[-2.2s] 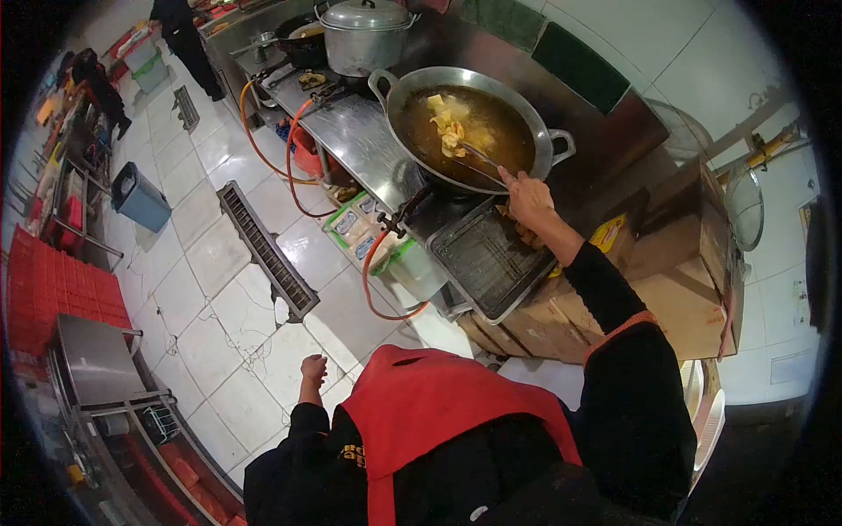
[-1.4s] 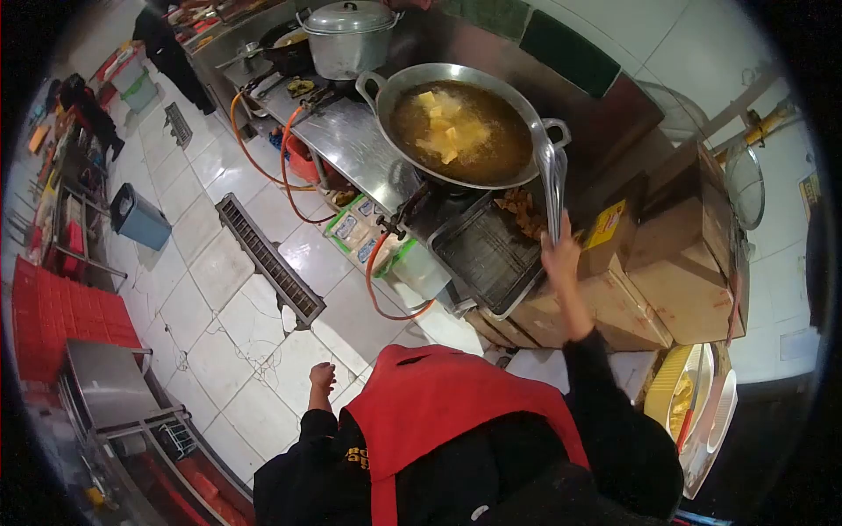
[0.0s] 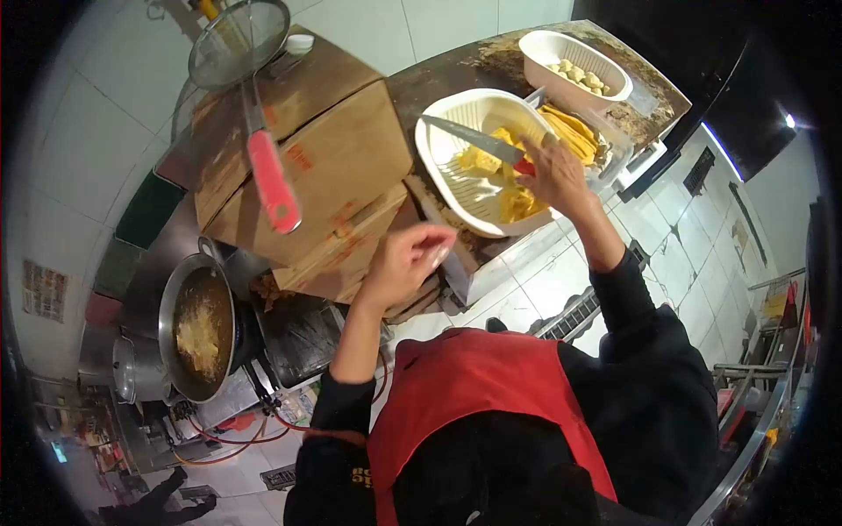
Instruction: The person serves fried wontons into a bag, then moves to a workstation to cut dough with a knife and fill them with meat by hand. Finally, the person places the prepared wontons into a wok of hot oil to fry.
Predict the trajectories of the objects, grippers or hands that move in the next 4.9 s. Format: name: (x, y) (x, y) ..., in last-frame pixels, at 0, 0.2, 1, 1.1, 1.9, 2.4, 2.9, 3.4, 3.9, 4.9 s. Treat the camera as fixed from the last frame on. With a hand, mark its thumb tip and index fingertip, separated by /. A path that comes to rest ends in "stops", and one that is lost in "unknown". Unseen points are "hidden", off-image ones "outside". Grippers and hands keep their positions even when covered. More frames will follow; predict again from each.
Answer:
red-handled knife: (495, 146) (514, 128) (573, 115) (570, 117) (562, 148) (562, 155) (537, 113) (546, 120) (567, 139) (548, 98)
clump of yellow filled wonton pieces: (482, 158) (482, 158) (469, 151) (468, 152) (455, 130) (463, 124) (454, 116) (475, 151) (446, 128) (469, 132)
left hand: (443, 251)/(451, 237) (502, 168)/(512, 159) (484, 178)/(488, 155) (482, 178)/(487, 156) (457, 105)/(475, 103) (483, 97)/(492, 89) (468, 92)/(496, 86) (526, 129)/(524, 120) (460, 83)/(480, 82) (481, 92)/(495, 85)
right hand: (524, 168)/(526, 139) (546, 157)/(539, 141) (584, 139)/(585, 150) (581, 141)/(583, 151) (575, 176)/(577, 156) (566, 185)/(574, 175) (536, 151)/(542, 133) (549, 157)/(554, 142) (561, 178)/(570, 168) (532, 150)/(540, 136)

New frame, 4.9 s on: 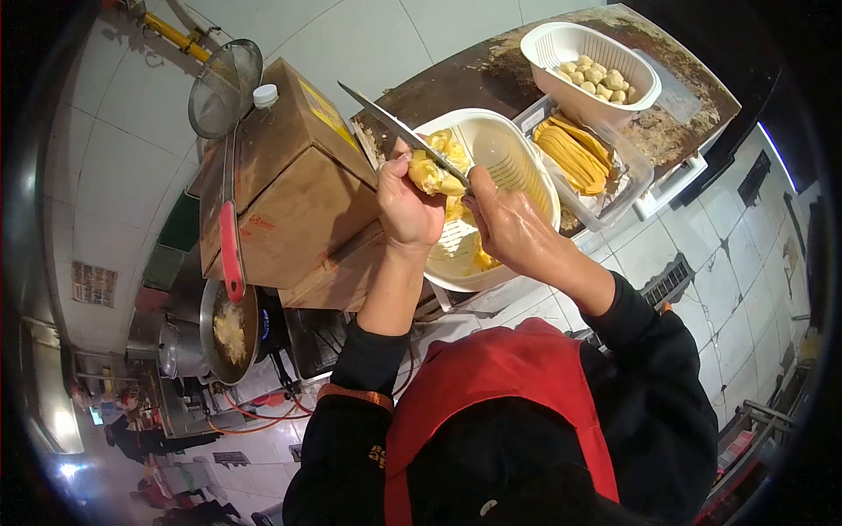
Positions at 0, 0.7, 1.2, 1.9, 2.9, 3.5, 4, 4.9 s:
red-handled knife: (447, 167) (490, 174) (502, 192) stops
clump of yellow filled wonton pieces: (437, 168) (431, 191) (422, 207) (423, 201) (473, 178) (567, 162) (511, 145) (473, 154)
yellow dough strip: hidden hidden (567, 151) (570, 144) (579, 136) (584, 130) (555, 141) (513, 117)
left hand: (395, 154)/(420, 137) (418, 186)/(431, 168) (413, 205)/(422, 178) (417, 201)/(419, 178) (463, 174)/(482, 145) (563, 158)/(587, 135) (497, 139)/(531, 112) (450, 154)/(503, 103)
right hand: (475, 207)/(483, 190) (498, 199)/(493, 182) (559, 140)/(566, 131) (566, 148)/(577, 140) (588, 114)/(578, 102) (572, 135)/(573, 114) (590, 156)/(589, 144) (523, 150)/(533, 138)

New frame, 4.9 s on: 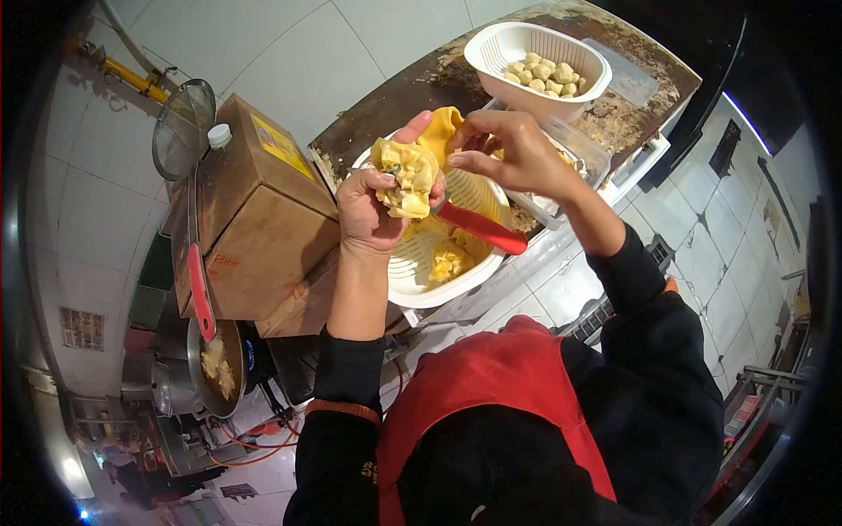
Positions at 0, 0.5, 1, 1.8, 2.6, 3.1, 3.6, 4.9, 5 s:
clump of yellow filled wonton pieces: (404, 178) (391, 190) (438, 233) (444, 216) (441, 225) (382, 228) (385, 227) (420, 217) (412, 217)
yellow dough strip: (442, 133) (439, 145) (478, 174) (459, 145) (432, 148) (419, 160) (385, 170) (379, 203) (377, 203)
yellow dough strip: hidden hidden hidden hidden hidden (482, 125) (501, 116) hidden hidden
left hand: (378, 183)/(432, 120) (365, 198)/(416, 124) (434, 245)/(466, 188) (443, 230)/(451, 163) (434, 240)/(454, 173) (366, 241)/(385, 167) (371, 234)/(385, 172) (405, 205)/(419, 181) (391, 198)/(413, 175)
right hand: (456, 164)/(467, 150) (458, 157)/(452, 158) (458, 138)/(459, 167) (463, 117)/(453, 133) (459, 160)/(453, 156) (511, 100)/(490, 104) (514, 92)/(496, 86) (424, 197)/(376, 168) (412, 196)/(362, 160)

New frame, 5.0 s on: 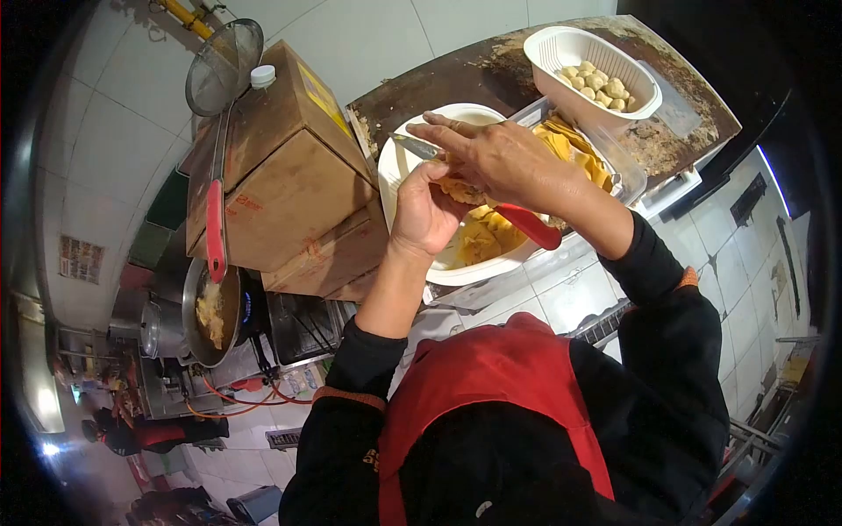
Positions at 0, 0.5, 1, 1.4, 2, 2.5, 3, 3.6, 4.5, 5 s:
clump of yellow filled wonton pieces: (460, 189) (474, 177) (476, 169) (469, 170) (475, 186) (427, 187) (411, 203) (330, 274) (291, 365) (253, 382)
yellow dough strip: (425, 169) (420, 167) (413, 175) (405, 181) (430, 220) (413, 229) (410, 250) (339, 322) (309, 375) (273, 392)
yellow dough strip: hidden hidden hidden hidden hidden (506, 179) (479, 141) (380, 243) (265, 372) (242, 381)
left hand: (442, 166)/(468, 148) (459, 164)/(470, 132) (451, 163)/(462, 133) (445, 164)/(460, 146) (387, 167)/(455, 155) (394, 182)/(418, 170) (386, 210)/(416, 171) (299, 291)/(328, 217) (281, 358)/(285, 348) (252, 385)/(250, 375)
right hand: (463, 169)/(424, 121) (497, 174)/(460, 115) (477, 170)/(467, 126) (477, 167)/(470, 136) (484, 175)/(465, 152) (501, 171)/(492, 163) (480, 143)/(474, 122) (397, 265)/(384, 228) (264, 361)/(261, 357) (261, 374)/(252, 375)

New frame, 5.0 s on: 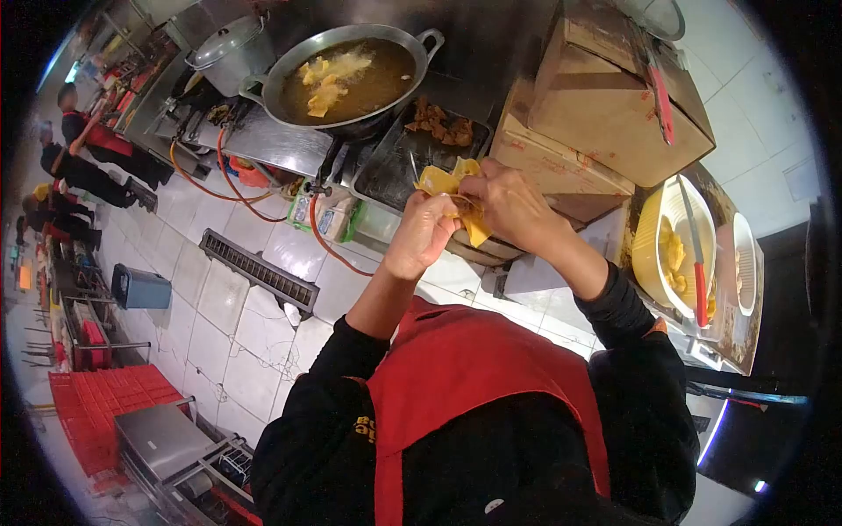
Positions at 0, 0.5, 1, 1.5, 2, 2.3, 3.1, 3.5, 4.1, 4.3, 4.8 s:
clump of yellow filled wonton pieces: (454, 195) (450, 170) (446, 165) (437, 170) (445, 180) (424, 186) (419, 202) (434, 184) (378, 131) (375, 100) (366, 83)
yellow dough strip: (435, 180) (414, 165) (404, 165) (397, 172) (400, 192) (386, 194) (378, 208) (396, 195) (365, 146) (365, 111) hidden
left hand: (450, 198)/(460, 186) (434, 178)/(445, 148) (439, 172)/(436, 142) (434, 172)/(430, 146) (434, 184)/(440, 152) (428, 206)/(429, 168) (417, 205)/(420, 176) (436, 189)/(432, 165) (339, 149)/(324, 135) (297, 183)/(297, 172) (294, 350)/(296, 353)
right hand: (483, 200)/(466, 189) (481, 182)/(496, 171) (475, 207)/(482, 189) (475, 207)/(461, 187) (447, 196)/(451, 190) (439, 195)/(458, 185) (422, 215)/(433, 208) (438, 195)/(444, 185) (383, 122)/(381, 107) (376, 94)/(377, 80) (386, 63)/(390, 55)

